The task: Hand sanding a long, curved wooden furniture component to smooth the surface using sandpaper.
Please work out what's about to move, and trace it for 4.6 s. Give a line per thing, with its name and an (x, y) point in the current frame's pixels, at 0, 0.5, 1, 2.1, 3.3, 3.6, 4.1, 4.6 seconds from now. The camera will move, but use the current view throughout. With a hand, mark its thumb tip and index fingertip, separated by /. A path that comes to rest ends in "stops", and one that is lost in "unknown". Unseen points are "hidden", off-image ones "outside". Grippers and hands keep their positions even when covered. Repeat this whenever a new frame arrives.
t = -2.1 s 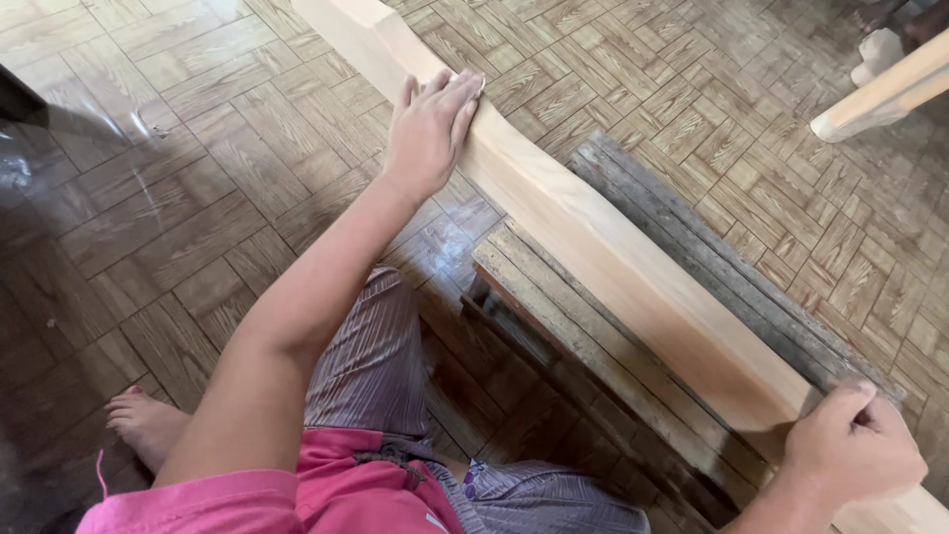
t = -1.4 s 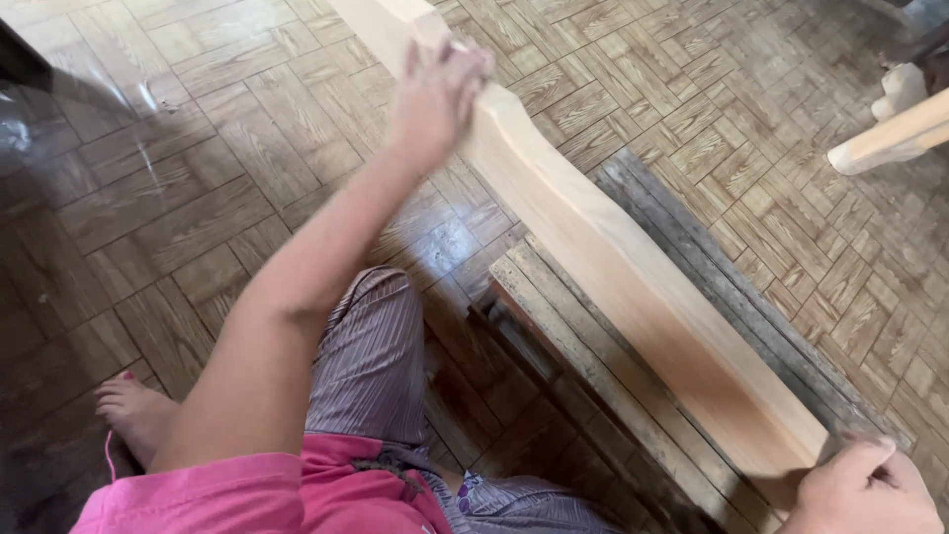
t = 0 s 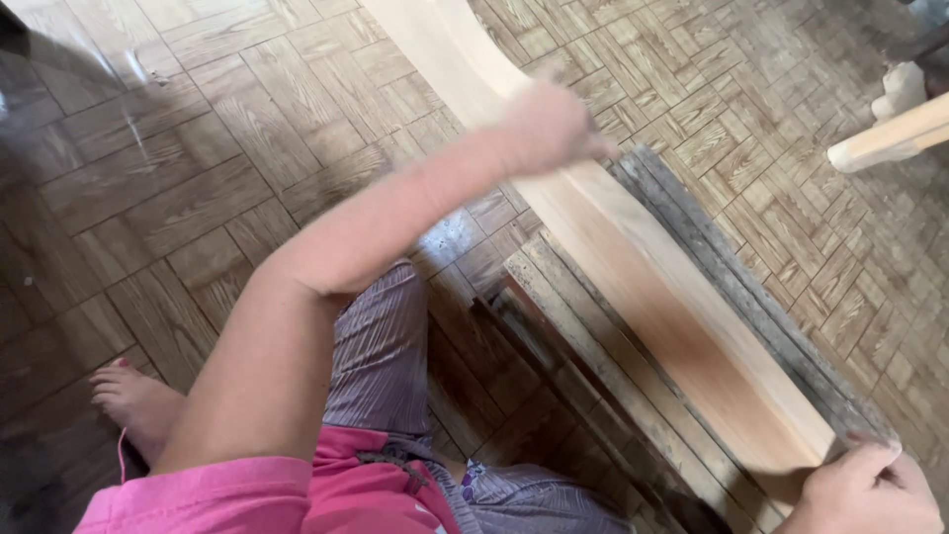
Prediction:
folded sandpaper: (590, 136) (549, 99) (732, 292) outside (785, 384) outside outside (746, 333)
long curved wooden board: (704, 349) (711, 358) (748, 381) (730, 380) (732, 369) (728, 386) (722, 381) (733, 379)
left hand: (632, 156)/(569, 175) (558, 150)/(569, 119) (743, 375)/(761, 326) (635, 197)/(626, 191) (641, 194)/(615, 198) (632, 198)/(602, 204) (623, 196)/(602, 201) (636, 200)/(614, 200)
right hand: (887, 451)/(846, 434) (877, 446)/(844, 423) (739, 358)/(766, 334) outside (763, 397)/(774, 374) outside outside (720, 342)/(730, 324)

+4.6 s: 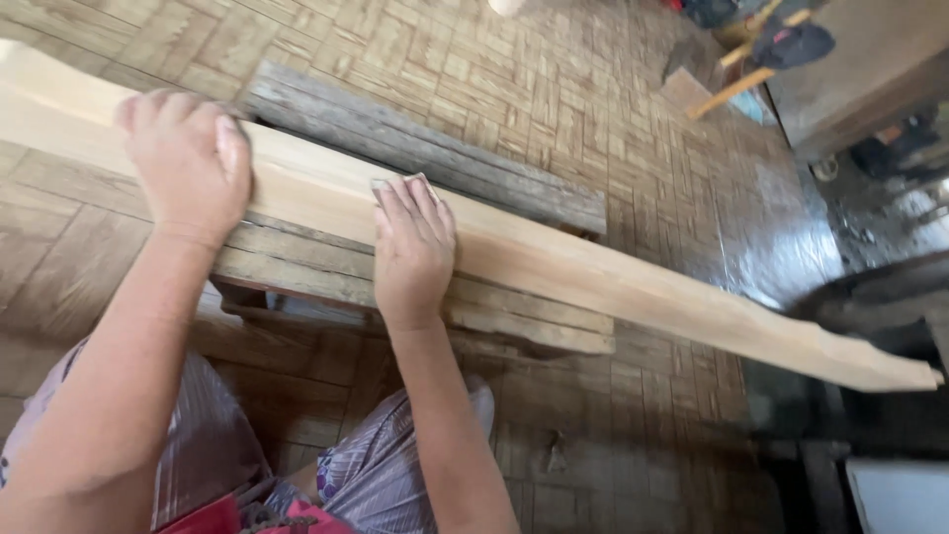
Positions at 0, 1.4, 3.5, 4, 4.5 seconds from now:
folded sandpaper: (397, 187) (451, 190) (797, 322) (789, 311) (587, 235)
long curved wooden board: (445, 230) (405, 230) hidden hidden (435, 232)
right hand: (385, 209)/(380, 187) (454, 199)/(445, 183) (804, 329)/(794, 316) (791, 316)/(792, 307) (583, 248)/(592, 233)

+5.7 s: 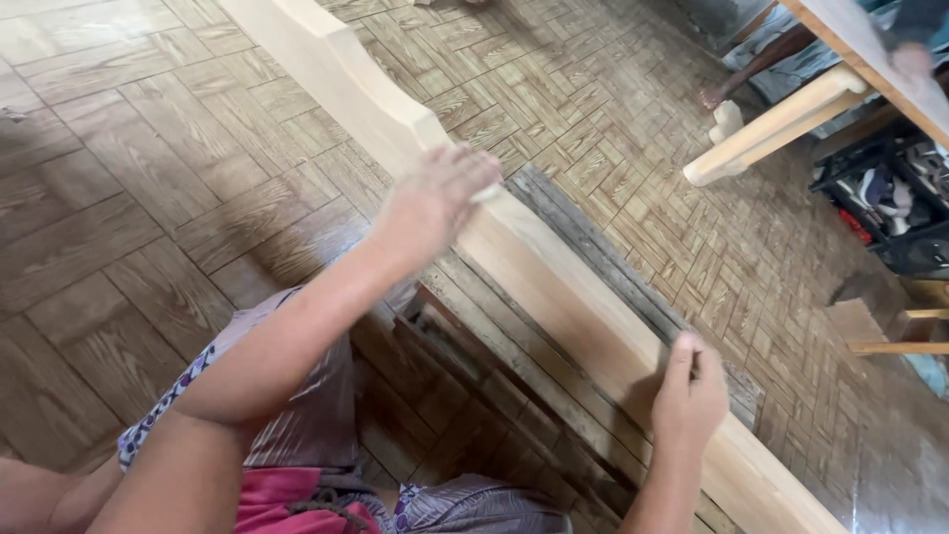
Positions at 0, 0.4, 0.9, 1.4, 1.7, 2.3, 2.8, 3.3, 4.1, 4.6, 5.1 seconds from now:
folded sandpaper: (483, 190) (574, 270) (497, 190) (633, 315) (618, 308) (433, 102) (376, 52) (427, 108) (572, 251) (602, 271) (618, 363)
long curved wooden board: (623, 341) (618, 342) (629, 351) (646, 375) (644, 372) (635, 363) (630, 352) (633, 363) (635, 368) (627, 356) (627, 356)
left hand: (478, 196)/(504, 164) (595, 277)/(597, 267) (528, 209)/(521, 211) (681, 345)/(640, 343) (650, 326)/(613, 321) (438, 106)/(437, 99) (388, 57)/(389, 42) (434, 126)/(437, 110) (606, 334)/(605, 310) (586, 231)/(584, 240) (622, 377)/(625, 362)
right hand: (687, 340)/(672, 339) (683, 355)/(669, 376) (672, 353)/(661, 376) (682, 364)/(680, 355) (685, 363)/(686, 354) (694, 374)/(670, 362) (689, 369)/(673, 363) (689, 372)/(662, 378) (671, 353)/(688, 332) (592, 369)/(668, 334) (625, 367)/(661, 347)

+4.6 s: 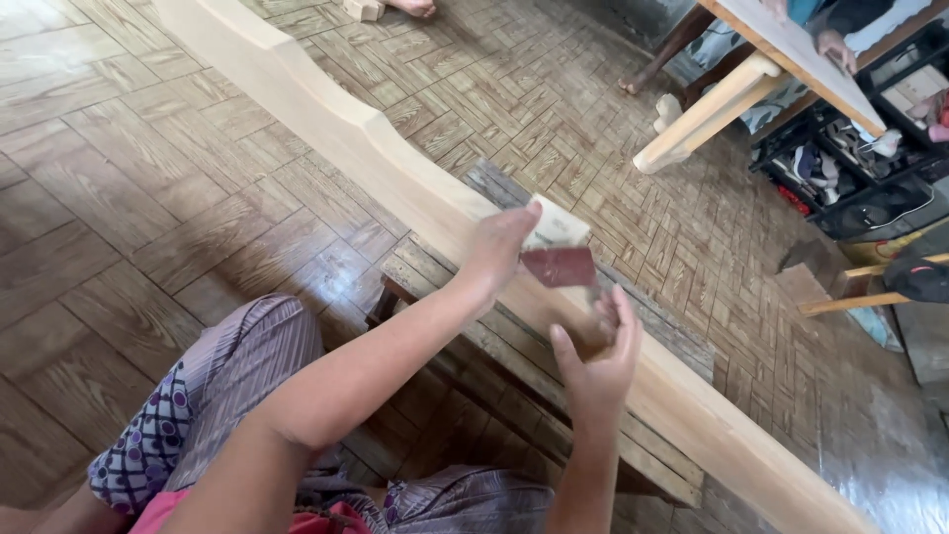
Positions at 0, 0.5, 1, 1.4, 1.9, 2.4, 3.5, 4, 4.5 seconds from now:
folded sandpaper: (556, 246) (576, 325) (578, 344) (705, 344) (554, 282) (722, 413) hidden (544, 264) (761, 423)
long curved wooden board: (586, 319) (586, 319) (586, 319) (586, 326) (574, 312) (577, 322) (570, 316) stops
left hand: (536, 211)/(537, 221) (578, 333)/(583, 323) (568, 323)/(566, 341) (500, 187)/(511, 201) (471, 188)/(461, 190) (474, 182)/(457, 203) (474, 182)/(455, 206) (465, 184)/(453, 203) (472, 190)/(460, 194)
right hand: (552, 331)/(617, 293) (583, 328)/(613, 307) (578, 332)/(575, 324) (697, 342)/(693, 324) (541, 297)/(551, 276) (716, 415)/(728, 412) (789, 449)/(764, 463) (542, 279)/(542, 256) (757, 414)/(766, 408)

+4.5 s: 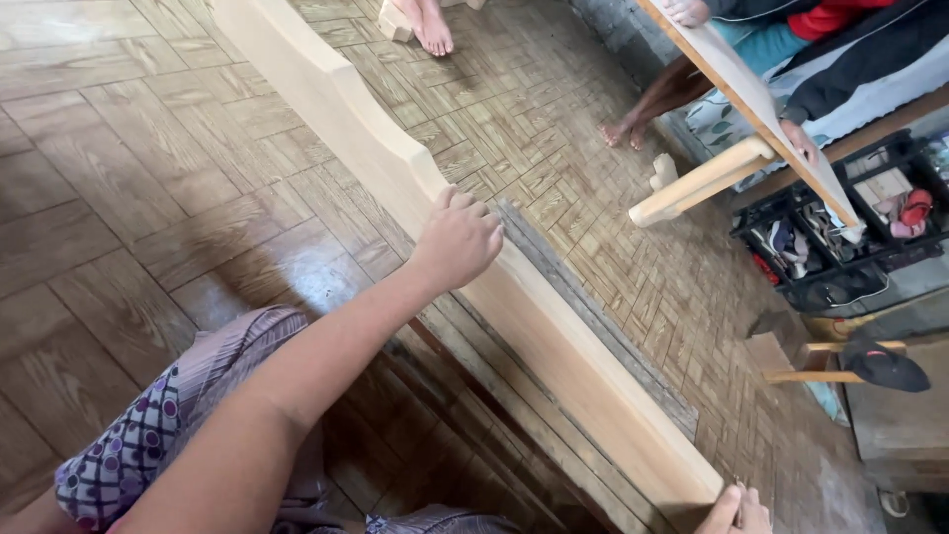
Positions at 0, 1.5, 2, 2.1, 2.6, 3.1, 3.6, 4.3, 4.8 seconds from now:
folded sandpaper: (737, 491) (644, 392) (662, 406) (665, 409) (682, 423) (687, 425) outside (762, 502) (641, 367)
long curved wooden board: (581, 363) (594, 372) (596, 373) (597, 376) (592, 373) (588, 369) (595, 377) (599, 376) (579, 350)
right hand: (734, 482)/(743, 476) (644, 406)/(649, 391) (708, 472)/(705, 448) unknown

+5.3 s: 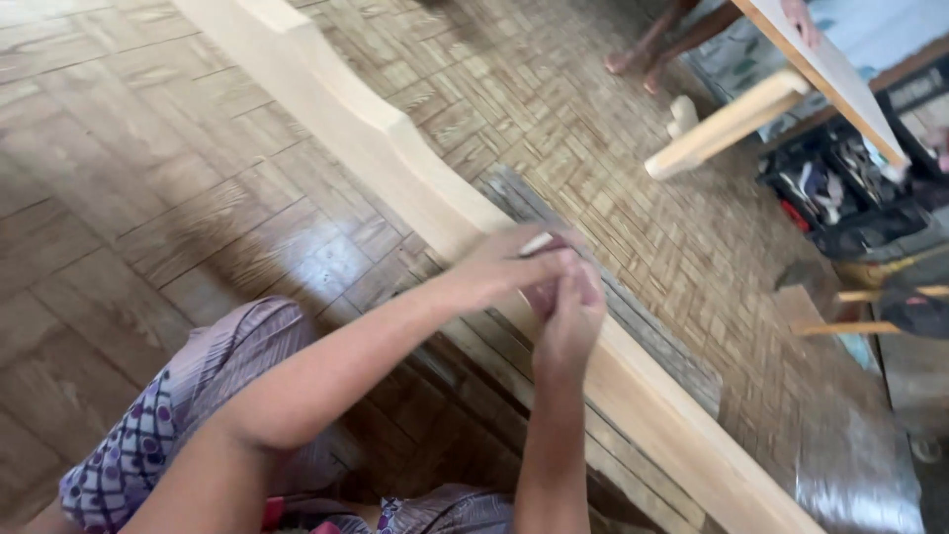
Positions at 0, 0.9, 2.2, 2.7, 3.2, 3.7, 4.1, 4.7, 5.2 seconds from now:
folded sandpaper: (543, 264) (564, 275) (437, 157) (549, 272) (474, 182) (439, 154) (538, 262) (522, 248) (430, 167)
long curved wooden board: (586, 338) (602, 344) (598, 340) (598, 348) (604, 348) (601, 356) (607, 349) (604, 354) (605, 345)
left hand: (573, 257)/(583, 244) (578, 296)/(568, 261) (442, 179)/(452, 172) (540, 302)/(562, 276) (459, 205)/(483, 203) (435, 179)/(472, 150) (533, 298)/(546, 264) (518, 280)/(521, 271) (434, 187)/(437, 158)
right hand: (575, 261)/(560, 263) (619, 312)/(604, 341) (620, 316)/(607, 344) (621, 316)/(608, 333) (619, 319)/(605, 346) (615, 318)/(601, 347) (617, 320)/(600, 349) (609, 319)/(603, 339) (610, 318)/(603, 340)

